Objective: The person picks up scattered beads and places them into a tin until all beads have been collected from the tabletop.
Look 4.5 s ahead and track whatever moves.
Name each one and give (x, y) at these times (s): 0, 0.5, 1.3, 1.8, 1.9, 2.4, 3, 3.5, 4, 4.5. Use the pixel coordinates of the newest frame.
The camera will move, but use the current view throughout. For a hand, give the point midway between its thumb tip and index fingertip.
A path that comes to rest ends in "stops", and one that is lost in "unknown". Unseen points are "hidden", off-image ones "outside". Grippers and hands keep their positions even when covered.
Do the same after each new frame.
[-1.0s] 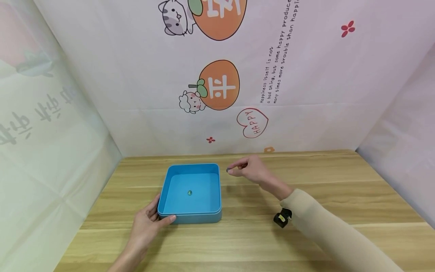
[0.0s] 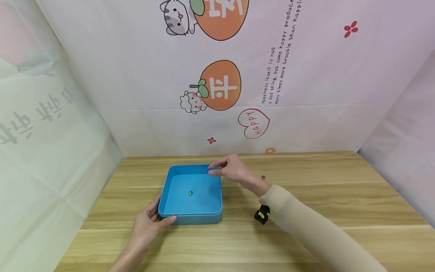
dark blue glass bead: (209, 170) (201, 171) (192, 173) (194, 189) stops
right hand: (213, 172) (205, 172) (197, 174) (197, 172) (199, 171) (217, 170) (242, 174) (260, 176) (268, 180) (269, 185)

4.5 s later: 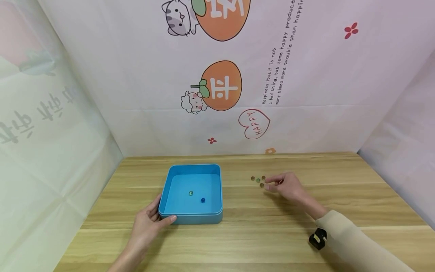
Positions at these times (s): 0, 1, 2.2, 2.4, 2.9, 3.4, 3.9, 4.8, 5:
amber glass bead: (262, 185) (262, 185) (263, 184) (262, 183) (262, 182) (262, 181) (257, 179) (246, 176) (243, 175)
right hand: (269, 185) (267, 186) (267, 185) (267, 185) (267, 182) (266, 181) (262, 179) (251, 177) (248, 176)

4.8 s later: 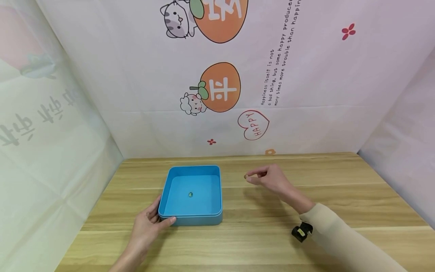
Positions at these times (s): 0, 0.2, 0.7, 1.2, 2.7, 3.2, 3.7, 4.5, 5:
amber glass bead: (245, 177) (242, 176) (234, 174) (223, 173) (194, 174) (189, 176) (194, 191) stops
right hand: (250, 178) (247, 177) (239, 175) (229, 175) (198, 175) (194, 177) (198, 174) (232, 173) (247, 174)

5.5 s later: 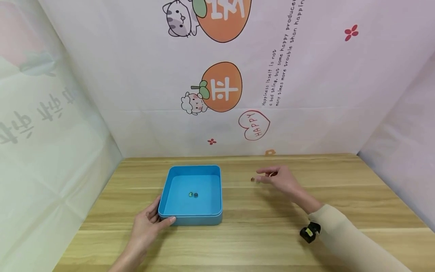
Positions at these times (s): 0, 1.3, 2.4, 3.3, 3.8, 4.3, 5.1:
amber glass bead: (263, 179) (263, 179) (264, 179) (258, 180) (251, 177) (241, 175) (225, 174)
right hand: (261, 175) (269, 178) (268, 180) (264, 179) (256, 178) (246, 176) (230, 176)

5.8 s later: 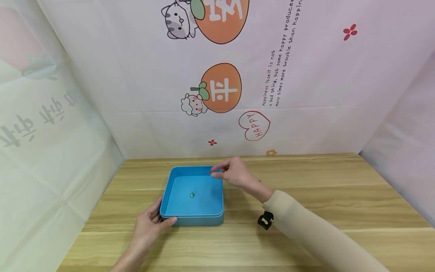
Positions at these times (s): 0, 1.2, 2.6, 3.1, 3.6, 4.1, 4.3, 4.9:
amber glass bead: (211, 173) (195, 178) (195, 190) stops
right hand: (215, 174) (200, 179) (231, 179) (248, 179) (259, 179) (266, 181) stops

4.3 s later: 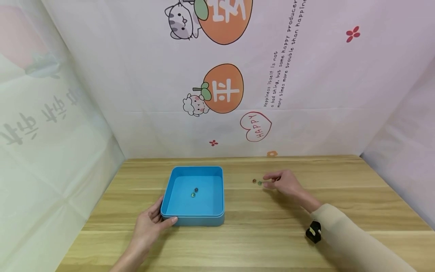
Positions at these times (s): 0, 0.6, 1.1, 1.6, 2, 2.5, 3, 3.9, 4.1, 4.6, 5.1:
pale green glass bead: (260, 183) (260, 183) (260, 183) (260, 183) (260, 183) (260, 181) (256, 179) (241, 174) (237, 173) (229, 171) (219, 170)
right hand: (268, 182) (267, 184) (264, 184) (264, 184) (265, 184) (264, 182) (261, 179) (246, 175) (243, 174) (234, 173) (223, 172)

